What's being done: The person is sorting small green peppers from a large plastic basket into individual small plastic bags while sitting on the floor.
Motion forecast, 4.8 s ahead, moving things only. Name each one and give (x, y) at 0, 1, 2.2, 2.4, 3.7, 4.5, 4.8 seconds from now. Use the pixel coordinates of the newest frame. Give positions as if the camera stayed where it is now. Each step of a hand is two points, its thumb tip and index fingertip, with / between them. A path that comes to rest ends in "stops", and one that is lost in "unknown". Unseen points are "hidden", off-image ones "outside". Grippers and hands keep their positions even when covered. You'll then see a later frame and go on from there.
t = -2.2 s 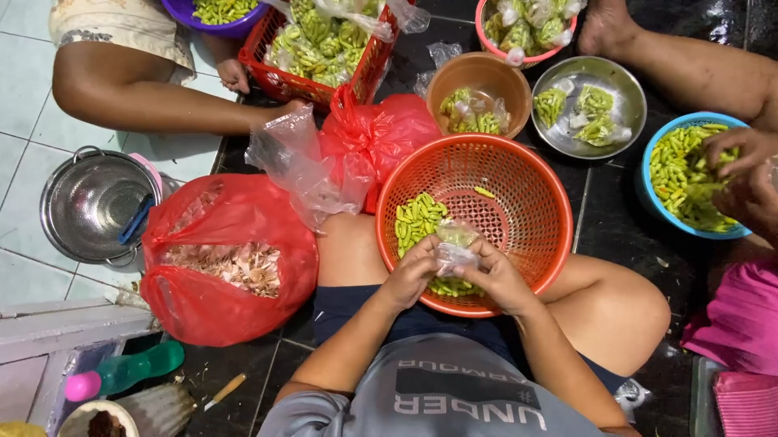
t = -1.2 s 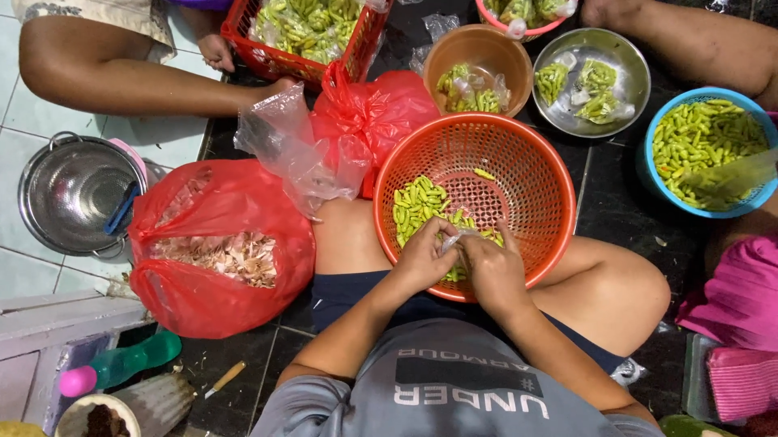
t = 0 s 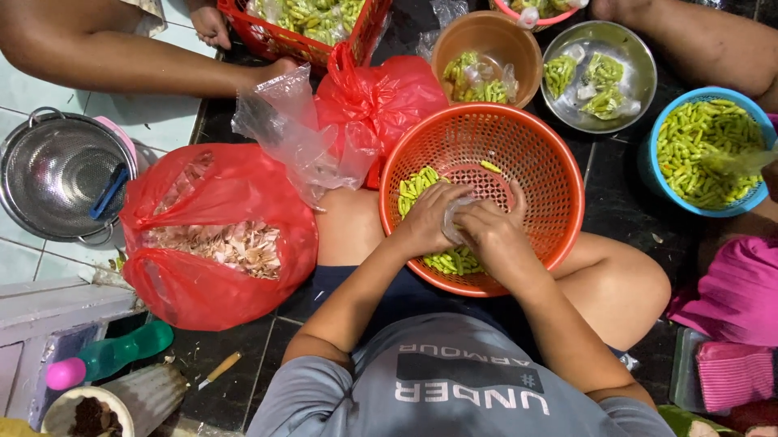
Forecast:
small clear plastic bag: (456, 218) (449, 200) (443, 199) stops
handful of small green peppers: hidden hidden hidden hidden (468, 211) (457, 196) (446, 200)
left hand: (470, 241)/(471, 186) (457, 225)/(451, 172) (454, 222)/(449, 171) (454, 220)/(448, 171) stops
right hand: (458, 229)/(454, 221) (450, 267)/(452, 228) (455, 195)/(452, 185) (465, 195)/(447, 191) (468, 249)/(468, 223) (454, 204)/(455, 186) (459, 200)/(445, 187)

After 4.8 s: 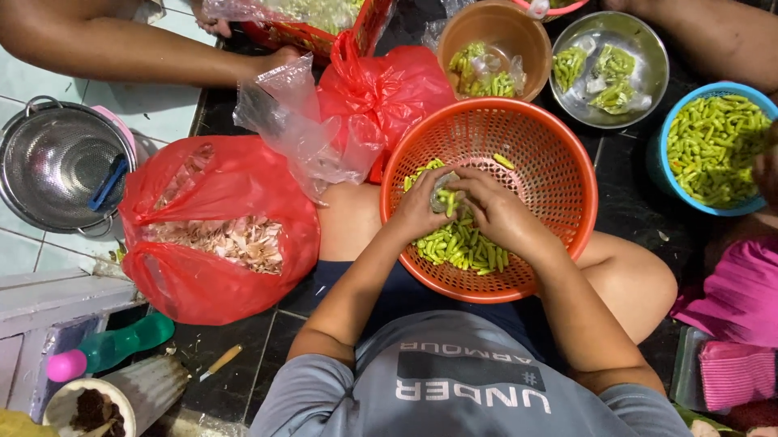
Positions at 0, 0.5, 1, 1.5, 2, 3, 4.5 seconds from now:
left hand: (456, 215)/(452, 169) (457, 211)/(451, 169) (456, 211)/(451, 167) (454, 215)/(453, 172) (456, 211)/(450, 168) (457, 216)/(454, 173) (438, 183)/(435, 174)
right hand: (464, 200)/(449, 186) (468, 185)/(462, 175) (469, 196)/(461, 192) (441, 221)/(454, 200) (436, 262)/(444, 220) (456, 211)/(451, 196) (450, 183)/(455, 171)

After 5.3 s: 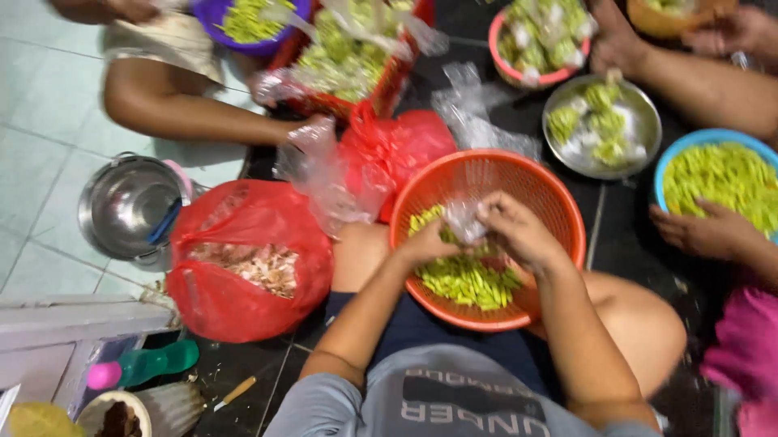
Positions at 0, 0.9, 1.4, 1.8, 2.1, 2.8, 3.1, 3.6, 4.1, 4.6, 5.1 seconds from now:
small clear plastic bag: (462, 225) (490, 246) (487, 250) (498, 255) (495, 238) (501, 222) (504, 219) (468, 227) (489, 266) (483, 265) (470, 258)
left hand: (466, 255)/(465, 224) (469, 272)/(475, 266) (476, 271)/(478, 269) (471, 279)/(479, 272) (473, 260)/(480, 268) (471, 249)/(477, 254) (457, 237)/(457, 247) (430, 209)/(453, 210) (479, 296)/(506, 240) (464, 256)/(442, 198) (459, 243)/(433, 195)
right hand: (479, 213)/(479, 208) (576, 190)/(577, 186) (521, 216)/(523, 202) (608, 192)/(618, 189) (518, 224)/(527, 189) (478, 251)/(482, 214) (506, 197)/(491, 220) (471, 235)/(455, 254) (474, 250)/(471, 250) (468, 249)/(463, 245) (481, 256)/(471, 244)

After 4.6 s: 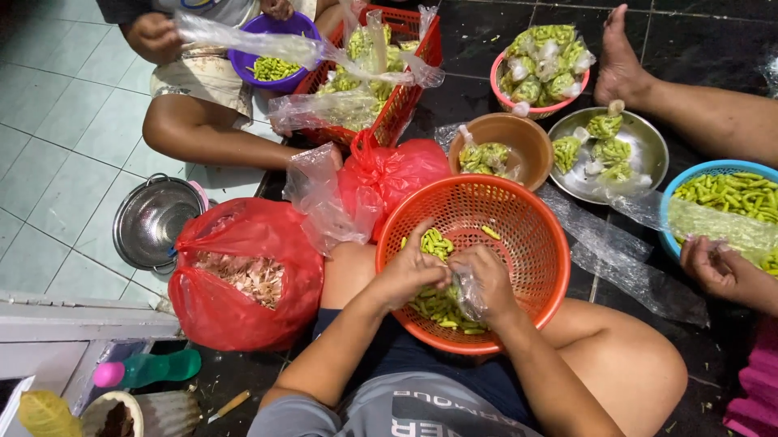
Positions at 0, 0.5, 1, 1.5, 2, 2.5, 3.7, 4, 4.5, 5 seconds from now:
small clear plastic bag: (464, 285) (448, 276) (455, 284) (458, 269) (452, 283) (444, 268) (472, 154) stops
small clear plastic bag: hidden hidden hidden hidden hidden hidden (311, 173) (326, 196) (416, 204) (436, 212)
left hand: (443, 274)/(428, 220) (437, 261)/(417, 215) (451, 280)/(458, 241) (465, 271)/(467, 253) (443, 276)/(446, 261) (456, 274)/(457, 253) (325, 189)/(294, 161) (332, 201)/(334, 198) (430, 257)/(427, 236) (423, 244)/(422, 234)
right hand: (449, 269)/(447, 265) (456, 274)/(444, 261) (453, 274)/(460, 233) (465, 263)/(465, 254) (457, 280)/(452, 272) (447, 275)/(447, 269) (482, 247)/(492, 222) (471, 252)/(474, 233) (448, 259)/(450, 252) (446, 251)/(441, 244)

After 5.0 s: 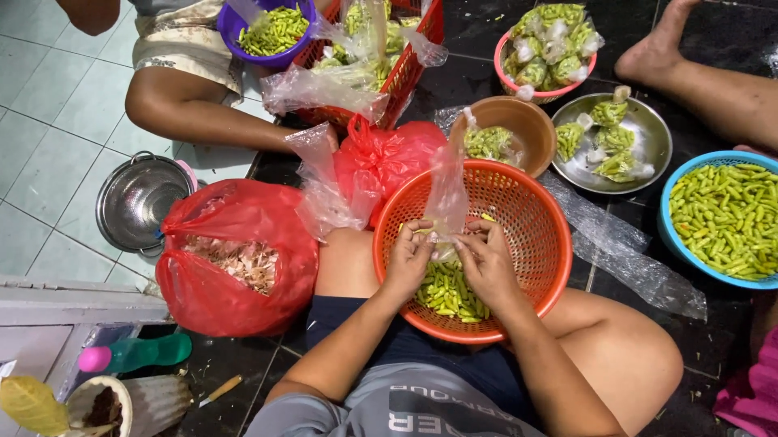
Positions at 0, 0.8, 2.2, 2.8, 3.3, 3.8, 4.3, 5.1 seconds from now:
small clear plastic bag: (446, 204) (478, 224) (454, 248) (455, 258) (451, 254) (447, 262) (452, 259) (456, 254)
left hand: (431, 236)/(430, 226) (440, 258)/(434, 242) (446, 261)/(450, 222) (440, 260)/(442, 227) (443, 257)/(448, 246) (443, 281)/(460, 229) (455, 290)/(453, 221) (469, 283)/(473, 234)
right hand: (456, 244)/(450, 237) (459, 254)/(460, 238) (463, 248)/(461, 252) (467, 259)/(474, 235) (452, 265)/(449, 260) (448, 279)/(452, 257) (477, 263)/(453, 246) (452, 267)/(449, 265)

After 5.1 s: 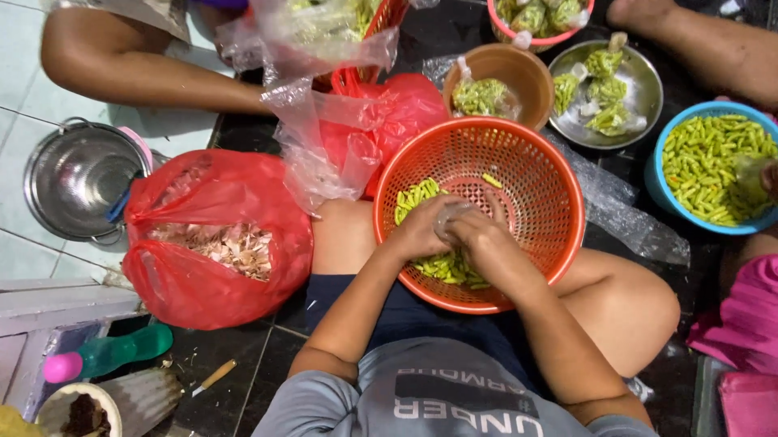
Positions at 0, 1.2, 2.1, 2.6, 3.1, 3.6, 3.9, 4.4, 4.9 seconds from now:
small clear plastic bag: (451, 220) (449, 216) (440, 215) (445, 213) (449, 218) (441, 215) (441, 214) (434, 211) (441, 217)
handful of small green peppers: hidden hidden hidden hidden (486, 240) (445, 206) (442, 208) (432, 197) (443, 213)
left hand: (462, 249)/(466, 197) (453, 240)/(446, 201) (452, 233)/(445, 197) (454, 232)/(444, 199) (457, 240)/(450, 202) stops
right hand: (450, 235)/(447, 232) (497, 245)/(491, 236) (453, 208)/(438, 195) (461, 289)/(470, 249) (485, 256)/(484, 238) (447, 222)/(442, 199) (448, 222)/(443, 208) (454, 210)/(439, 211) (452, 202)/(449, 184)

